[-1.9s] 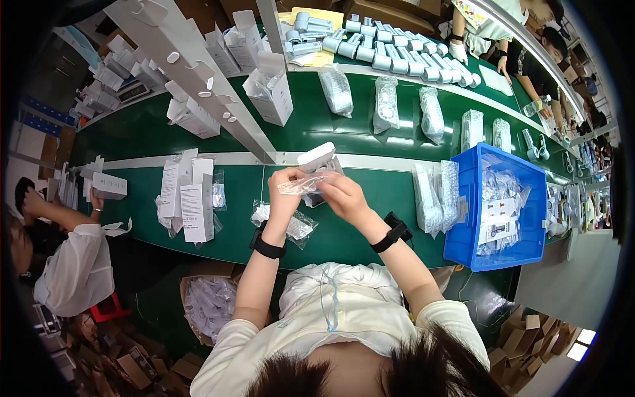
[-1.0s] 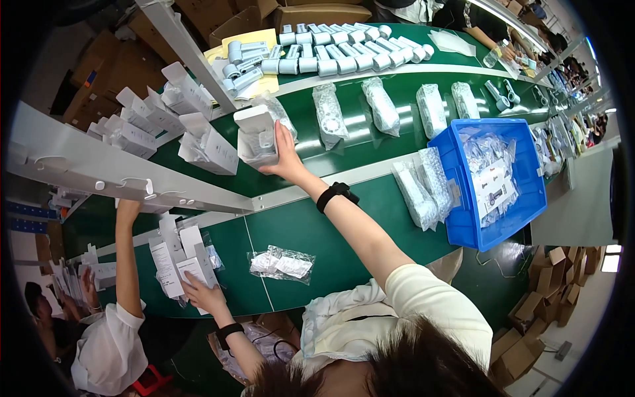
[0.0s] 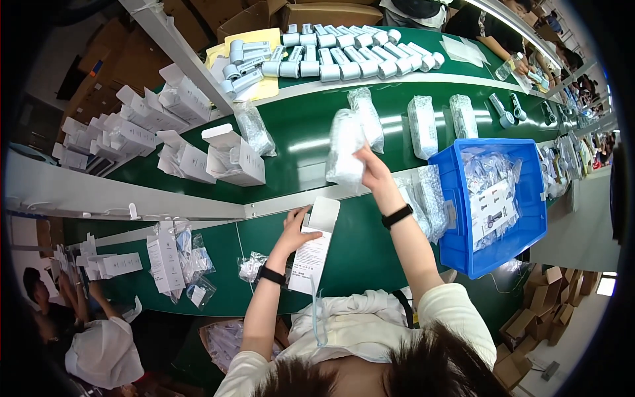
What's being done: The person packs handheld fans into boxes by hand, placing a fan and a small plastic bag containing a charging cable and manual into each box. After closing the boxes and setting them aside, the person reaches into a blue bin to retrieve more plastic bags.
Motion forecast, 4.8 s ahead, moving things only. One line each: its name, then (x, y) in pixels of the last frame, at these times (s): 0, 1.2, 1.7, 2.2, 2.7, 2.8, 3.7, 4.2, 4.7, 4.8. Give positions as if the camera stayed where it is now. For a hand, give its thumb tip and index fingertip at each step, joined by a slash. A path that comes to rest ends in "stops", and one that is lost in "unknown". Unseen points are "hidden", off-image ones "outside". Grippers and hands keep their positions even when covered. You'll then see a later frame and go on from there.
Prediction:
white fan box: (313, 248) (227, 293) (274, 254) (268, 254) (258, 148) (261, 133) (208, 162) stops
white fan box: hidden hidden (231, 289) (231, 289) (240, 285) (241, 279) (299, 239) (228, 272) (266, 241) (281, 239)
bubble-wrapped fan: (346, 149) (220, 304) (260, 276) hidden hidden hidden hidden hidden hidden hidden
bubble-wrapped fan: (415, 206) (415, 206) (415, 206) (415, 206) (415, 206) (415, 206) (350, 214) (232, 273) (269, 242) (282, 241)
small plastic bag with cable: hidden hidden (340, 231) (271, 260) (259, 146) hidden hidden hidden hidden hidden
small plastic bag with cable: (252, 268) (252, 268) (252, 268) (252, 268) (252, 268) (252, 268) (252, 268) (293, 250) (341, 227) (357, 219)
left hand: (319, 234)/(304, 203) (258, 296)/(223, 304) (292, 255)/(281, 244) (268, 248)/(265, 250) (236, 281)/(215, 265) (240, 280)/(222, 267) (316, 252)/(286, 235) (258, 278)/(221, 290) (286, 259)/(253, 256) (297, 255)/(271, 246)
right hand: (354, 155)/(356, 132) (281, 265)/(274, 251) (348, 220)/(363, 193) (295, 276)/(272, 263) (258, 171)/(287, 122) (258, 156)/(284, 110) (366, 192)/(389, 167) (280, 240)/(279, 221) (341, 219)/(344, 207) (363, 211)/(364, 199)

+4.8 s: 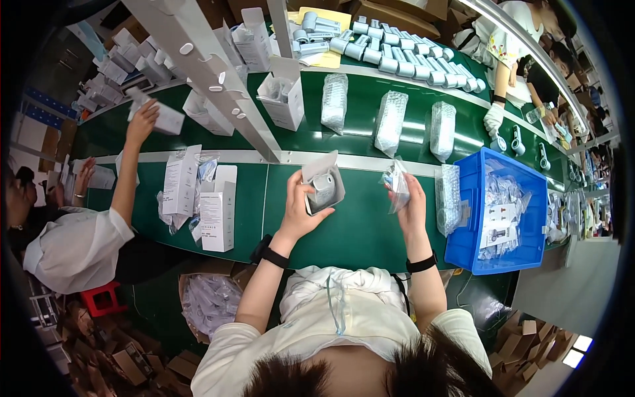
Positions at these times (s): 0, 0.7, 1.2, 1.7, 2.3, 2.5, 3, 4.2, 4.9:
white fan box: (322, 186) (306, 184) (360, 93) (270, 72) stops
bubble-wrapped fan: (334, 102) (334, 102) (334, 102) (313, 103) (390, 194) (386, 181) stops
bubble-wrapped fan: (391, 122) (391, 122) (375, 114) (367, 111) (414, 195) stops
small plastic bag with cable: (397, 186) (314, 197) (363, 92) hidden hidden hidden hidden hidden hidden
bunch of small plastic bags: (504, 196) (504, 196) (504, 196) (504, 196) (504, 196) (504, 196) (499, 199) (567, 191) (330, 200)
left hand: (330, 207)/(312, 189) (302, 184)/(296, 185) (308, 120)/(295, 109) (305, 131)/(293, 120) (402, 191)/(404, 169) (516, 179)/(517, 165) (494, 183)/(479, 168) (555, 192)/(539, 162) (337, 199)/(314, 184)
right hand: (400, 182)/(401, 174) (323, 217)/(318, 201) (344, 110)/(373, 82) (341, 125)/(360, 101) (478, 221)/(486, 199) (487, 228)/(487, 210) (512, 200)/(514, 200) (560, 181)/(546, 163) (349, 190)/(354, 178)

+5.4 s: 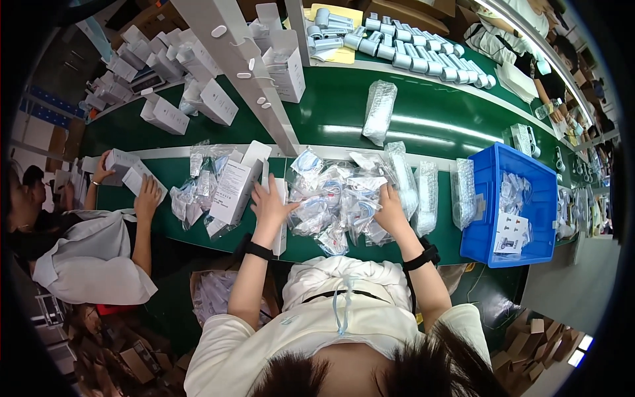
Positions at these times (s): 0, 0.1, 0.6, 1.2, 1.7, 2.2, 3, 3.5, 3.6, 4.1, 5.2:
white fan box: (277, 218) (276, 216) (315, 161) (309, 165) (291, 168) (302, 167) (355, 85) (347, 79) stops
white fan box: (236, 187) (236, 187) (236, 187) (236, 187) (236, 187) (236, 187) (241, 182) (266, 192) (294, 187) (344, 179) (319, 162)
bubble-wrapped fan: (401, 177) (401, 177) (401, 177) (401, 177) (401, 177) (401, 177) (401, 177) (400, 179) (397, 176) (399, 134) (326, 157)
bubble-wrapped fan: (379, 112) (379, 112) (369, 116) (324, 127) (293, 173) hidden hidden hidden hidden hidden hidden
small plastic bag with cable: hidden hidden hidden hidden (370, 164) (300, 167) (360, 81) (349, 72) stops
left hand: (293, 206)/(272, 176) (288, 210)/(269, 179) (319, 205)/(306, 176) (330, 189)/(299, 171) (294, 187)/(277, 177) (292, 174)/(288, 173) (241, 180)/(225, 157) (260, 206)/(233, 173) (291, 206)/(267, 166) (349, 202)/(324, 176) (327, 190)/(302, 162)
right hand: (374, 206)/(382, 185) (379, 210)/(387, 187) (368, 107)/(383, 91) (330, 140)/(344, 114) (370, 163)/(363, 158) (331, 177)/(320, 171) (350, 114)/(376, 79) (390, 176)/(398, 149) (391, 183)/(398, 154) (389, 139)/(429, 120) (369, 149)/(366, 130)

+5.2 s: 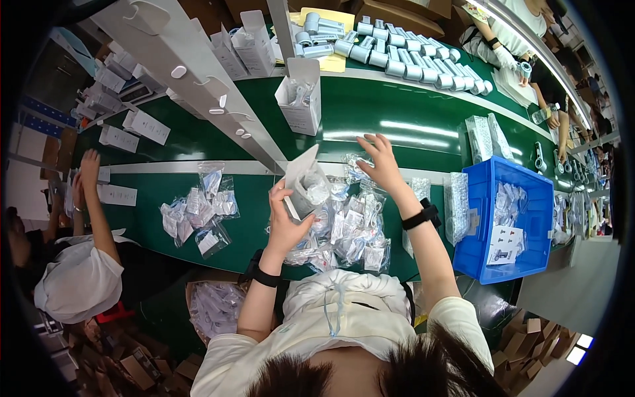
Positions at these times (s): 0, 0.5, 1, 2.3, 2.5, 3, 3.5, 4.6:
white fan box: (300, 99) (300, 99) (300, 99) (300, 99) (300, 99) (254, 101) (221, 127) (221, 127)
white fan box: (306, 189) (300, 193) (288, 186) (319, 195) (322, 202) (315, 205) (356, 189) (416, 201)
bubble-wrapped fan: (312, 189) (294, 193) hidden hidden hidden hidden hidden hidden
bunch of small plastic bags: (342, 226) (342, 226) (342, 226) (342, 226) (342, 226) (342, 226) (342, 226) (316, 213)
small plastic bag with cable: (359, 169) (366, 156) (293, 190) (320, 197) (323, 204) (318, 204) (356, 190) (417, 202)
left hand: (315, 214)/(288, 187) (289, 195)/(283, 193) (277, 197)/(275, 190) (292, 205)/(272, 177) (227, 120)/(217, 108) (256, 116)/(247, 108) (245, 185)/(239, 177) (361, 252)/(366, 226)
right hand: (359, 167)/(356, 147) (357, 163)/(379, 125) (305, 209)/(295, 195) (323, 221)/(333, 167) (322, 228)/(331, 175) (319, 228)/(328, 176) (345, 220)/(375, 175) (400, 218)/(435, 199)

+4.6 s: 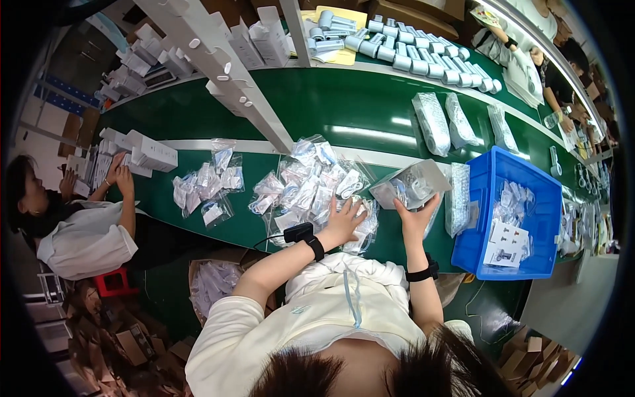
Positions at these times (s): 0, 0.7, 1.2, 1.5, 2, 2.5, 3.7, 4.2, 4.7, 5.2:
white fan box: (412, 186) (393, 177) (389, 175) (389, 176) (393, 178) (388, 180) (393, 187) stops
small plastic bag with cable: (413, 188) (394, 178) (389, 177) (390, 178) (394, 181) (388, 183) hidden hidden hidden hidden
left hand: (358, 237)/(364, 212) (384, 179)/(383, 155) (387, 186)/(384, 154) (381, 179)/(384, 153) (394, 178)/(386, 152) (381, 163)/(374, 144) (383, 203)/(396, 183) (382, 194)/(399, 179) (378, 192)/(403, 187) (380, 200)/(397, 187)
right hand: (394, 202)/(432, 186) (411, 185)/(412, 166) (394, 179)/(403, 165) (401, 181)/(406, 164) (398, 194)/(410, 167) (386, 198)/(410, 167) (393, 207)/(413, 172) (383, 203)/(409, 168) (383, 204)/(403, 171) (386, 205)/(397, 176)

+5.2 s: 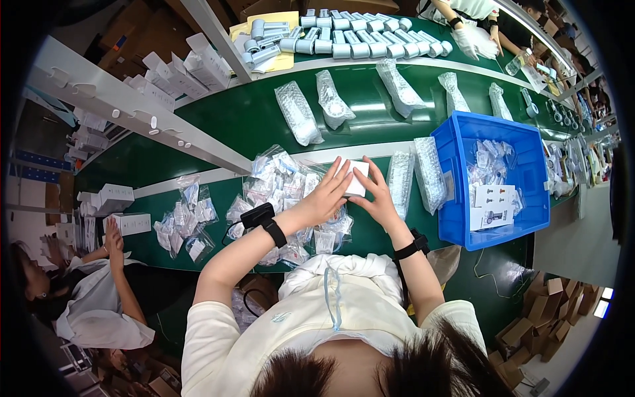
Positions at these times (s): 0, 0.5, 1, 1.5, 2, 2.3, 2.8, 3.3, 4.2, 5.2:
white fan box: (355, 180) (350, 180) (209, 92) (202, 112) (202, 112) (202, 112) (202, 112) (202, 112) hidden hidden
bubble-wrapped fan: (299, 113) (299, 113) (299, 113) (276, 123) (341, 139) (355, 152) (339, 160) stops
bubble-wrapped fan: (333, 100) (333, 100) (333, 100) (300, 93) (358, 180) (364, 188) stops
bubble-wrapped fan: (399, 89) (399, 89) (399, 89) (399, 89) (399, 89) (366, 87) (385, 134) (395, 162) (374, 155) (374, 155)
bunch of small plastic bags: (286, 201) (286, 201) (286, 201) (286, 201) (286, 201) (286, 201) (281, 211) (286, 204) (295, 200) (303, 211)
left hand: (341, 198)/(355, 182) (331, 201)/(343, 192) (251, 223)/(251, 215) (275, 145)/(261, 132) (350, 165)/(342, 149) (355, 201)/(351, 182) (304, 240)/(291, 213) (316, 238)/(314, 203) (287, 198)/(268, 176) (275, 200)/(268, 185)
right hand: (351, 201)/(353, 170) (352, 203)/(353, 173) (205, 99)/(209, 70) (286, 111)/(289, 89) (360, 176)/(358, 158) (366, 102)/(371, 81) (385, 156)/(391, 133) (374, 177)/(380, 151) (329, 175)/(325, 152) (496, 190)/(493, 172)

